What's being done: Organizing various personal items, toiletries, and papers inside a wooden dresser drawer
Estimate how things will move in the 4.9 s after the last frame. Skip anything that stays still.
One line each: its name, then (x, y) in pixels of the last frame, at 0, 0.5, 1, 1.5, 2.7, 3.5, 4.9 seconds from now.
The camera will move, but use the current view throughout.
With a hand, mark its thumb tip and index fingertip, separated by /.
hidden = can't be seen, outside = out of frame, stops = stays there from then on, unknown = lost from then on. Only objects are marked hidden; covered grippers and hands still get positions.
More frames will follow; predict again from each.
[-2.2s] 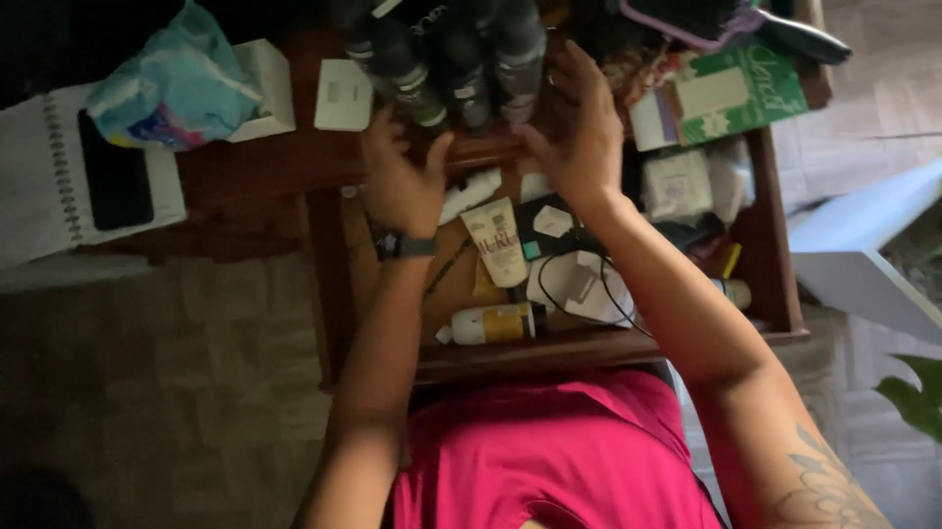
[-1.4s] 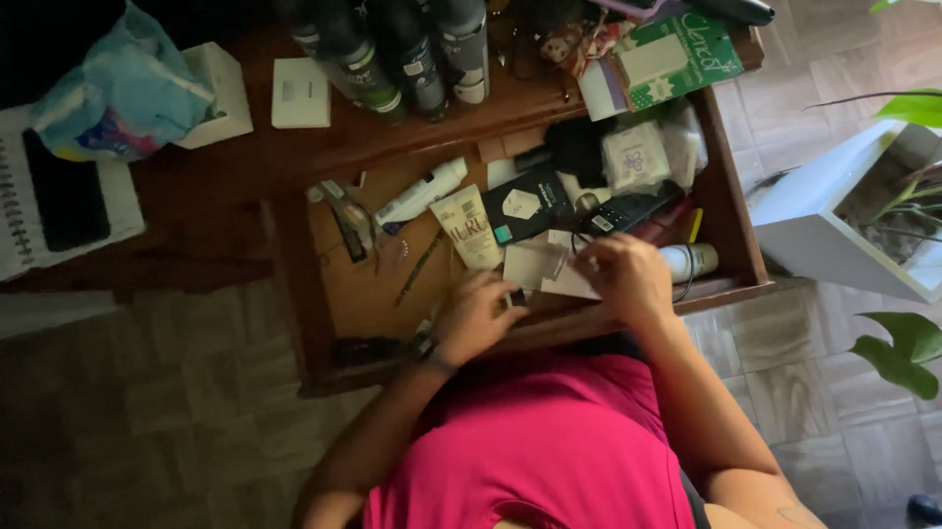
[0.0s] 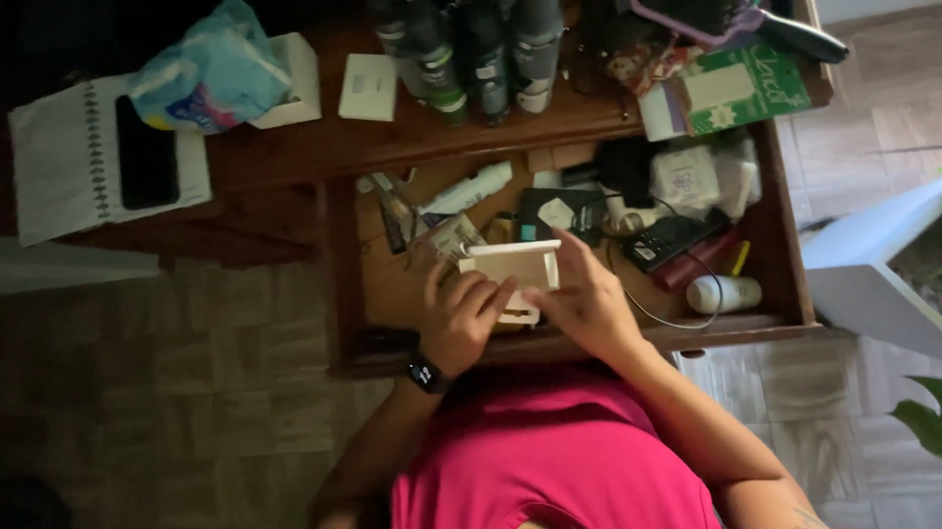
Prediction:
white cardboard box with hang tab: (511, 275) (428, 285) (348, 288) (319, 292) (322, 199) (325, 229) (180, 99)
white inner box tray: (291, 81) (291, 81) (291, 81) (298, 74) (223, 119) (300, 170) (274, 109)
left hand: (512, 287)/(509, 285) (420, 306)/(377, 280) (360, 307)/(313, 284) (337, 301)/(307, 295) (335, 203)/(263, 150) (319, 202)/(283, 166) (225, 132)/(198, 123)
right hand: (531, 290)/(554, 230) (462, 270)/(472, 287) (348, 178)/(363, 157) (303, 52)/(320, 80) (255, 109)/(220, 28) (314, 162)/(253, 120) (270, 82)/(318, 96)

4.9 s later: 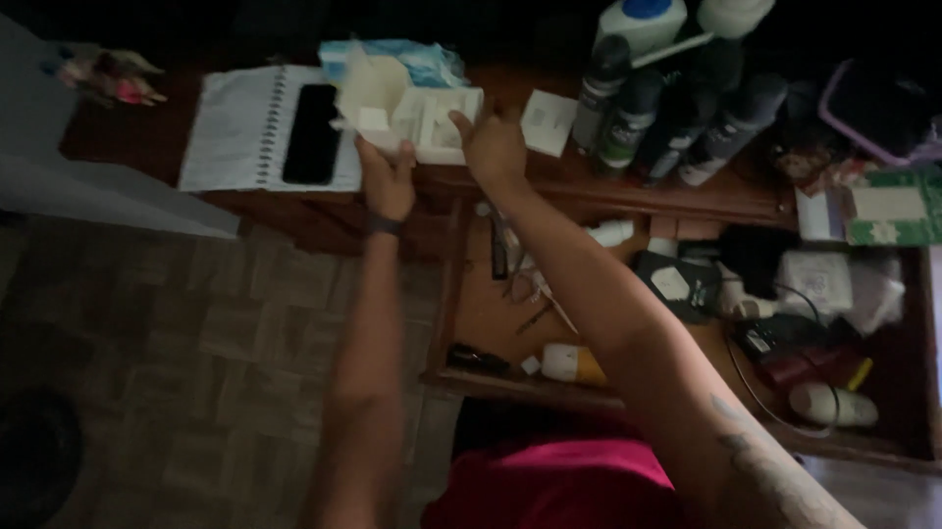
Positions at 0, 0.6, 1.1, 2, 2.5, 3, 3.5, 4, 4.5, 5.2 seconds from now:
white inner box tray: (445, 125) (473, 130) stops
black box with white hexagon: (677, 285) (677, 285) (677, 285) (679, 279) (689, 312) (661, 326) (635, 320) (645, 325) (651, 347) (469, 72)
left hand: (398, 136)/(372, 122) (482, 286)/(466, 271) (573, 305)/(579, 295) (642, 316)/(655, 246) (624, 330)/(673, 268) (661, 359)/(670, 287) (623, 339)/(623, 276) (611, 347)/(635, 282) (644, 383)/(652, 298) (484, 96)/(432, 68)
right hand: (453, 102)/(482, 121) (613, 293)/(615, 300) (712, 334)/(704, 312) (902, 374)/(907, 371) (719, 334)/(728, 305) (679, 347)/(688, 310) (719, 360)/(727, 316) (712, 349)/(717, 315) (651, 346)/(641, 314) (664, 360)/(651, 350)

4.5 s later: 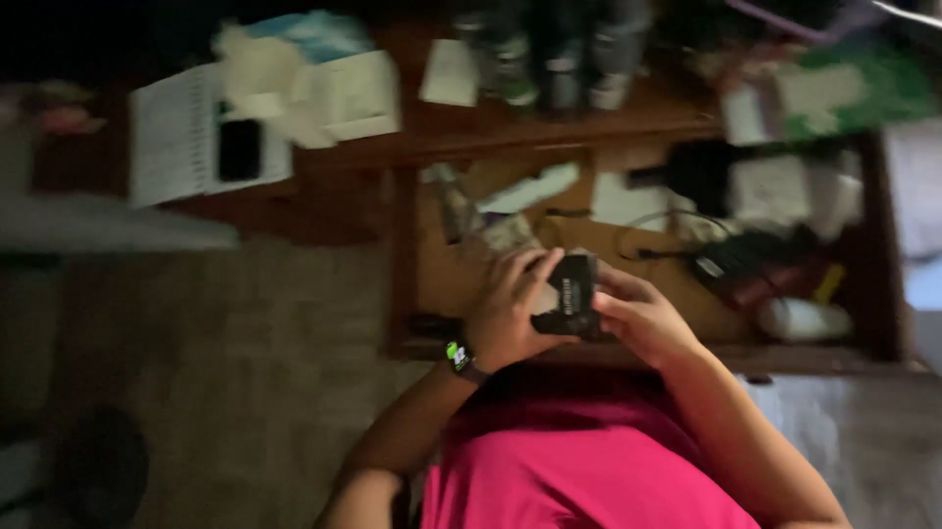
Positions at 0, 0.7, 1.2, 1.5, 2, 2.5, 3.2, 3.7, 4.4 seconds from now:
black box with white hexagon: (559, 295) (359, 42) (384, 65) stops
long black package with teal labels: (751, 259) (751, 259) (771, 251) (768, 252) (702, 263) (616, 268) (481, 220) (344, 37) (347, 32)
left hand: (575, 333)/(563, 246) (391, 65)/(332, 46) (440, 121)/(413, 120) (541, 254)/(520, 257) (596, 300)/(586, 237) (578, 282)/(573, 283) (505, 232)/(487, 234) (352, 58)/(329, 27) (370, 64)/(343, 30)
right hand: (578, 295)/(573, 264) (594, 307)/(586, 298) (681, 297)/(686, 267) (712, 285)/(706, 255) (762, 264)/(789, 230) (666, 266)/(680, 251) (574, 292)/(587, 275) (621, 286)/(633, 282) (639, 301)/(628, 287)

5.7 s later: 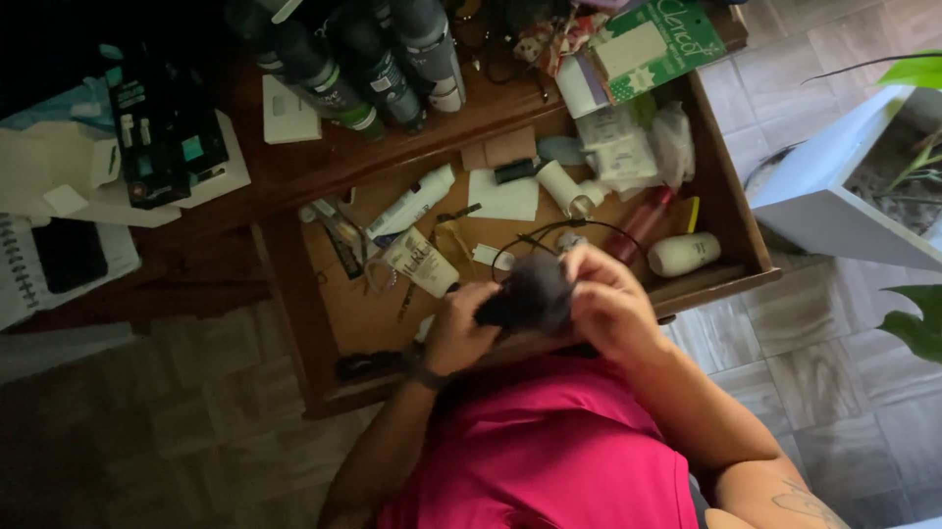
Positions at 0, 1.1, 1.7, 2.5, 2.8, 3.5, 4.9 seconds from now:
black cloth: (530, 295) (479, 324) (482, 339) (441, 297) (407, 317) (467, 333) (288, 156)
left hand: (494, 326)/(505, 291) (435, 352)/(432, 369) (465, 348)/(449, 382) (395, 292)/(424, 312) (369, 291)/(354, 287) (465, 328)/(487, 363) (274, 158)/(265, 134)
right hand: (564, 291)/(566, 277) (515, 325)/(502, 296) (501, 336)/(512, 316) (490, 338)/(474, 302) (496, 354)/(506, 350) (495, 349)/(470, 330) (519, 299)/(524, 283)

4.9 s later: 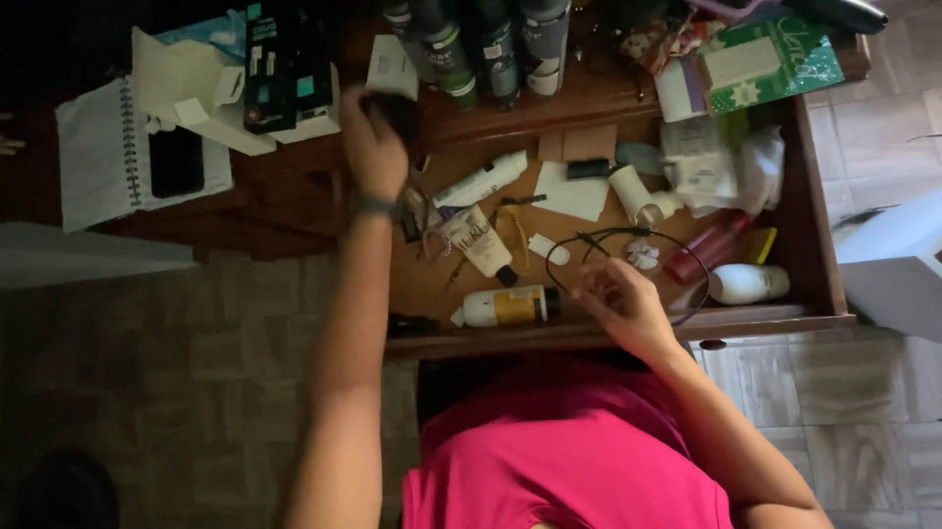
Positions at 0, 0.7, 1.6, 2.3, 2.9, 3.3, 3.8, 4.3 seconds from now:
black cloth: (391, 115) (385, 64) stops
white spray can: (481, 181) (481, 181) (516, 187) (610, 54) (591, 38) stops
cream tube with black cap: (478, 242) (478, 242) (478, 242) (468, 238) (449, 215) (399, 91) (392, 63) (388, 60)
left hand: (374, 116)/(372, 92) (425, 138)/(418, 117) (509, 223)/(478, 210) (487, 245)/(456, 246) (489, 241)/(420, 198) (447, 114)/(365, 86) (432, 102)/(366, 74) (428, 149)/(358, 124)
right hand: (574, 294)/(583, 279) (580, 295)/(574, 285) (598, 278)/(593, 267) (583, 83)/(618, 50) (586, 102)/(639, 51) (593, 220)/(597, 208) (622, 250)/(624, 240) (709, 240)/(714, 225)

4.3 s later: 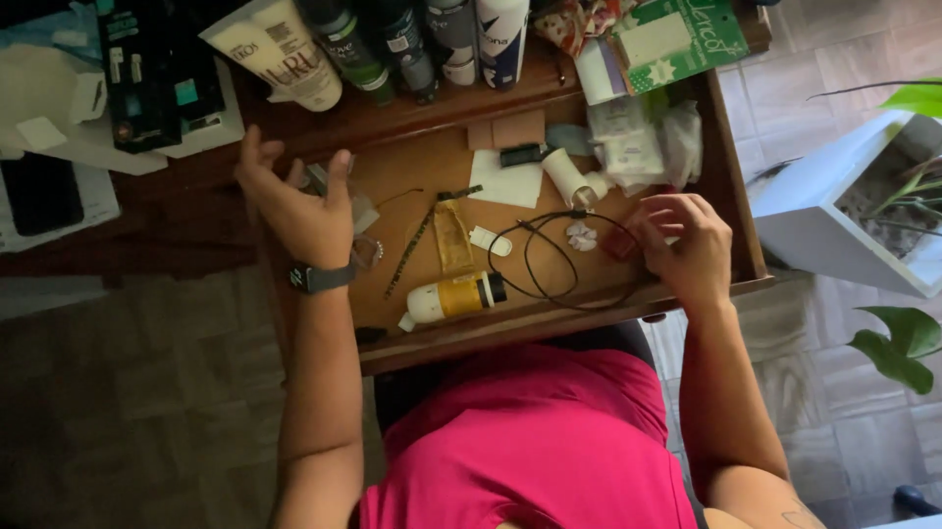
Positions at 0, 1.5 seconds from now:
left hand: (341, 150)/(252, 130) (29, 176)/outside
right hand: (640, 219)/(642, 204) (357, 227)/(379, 225)

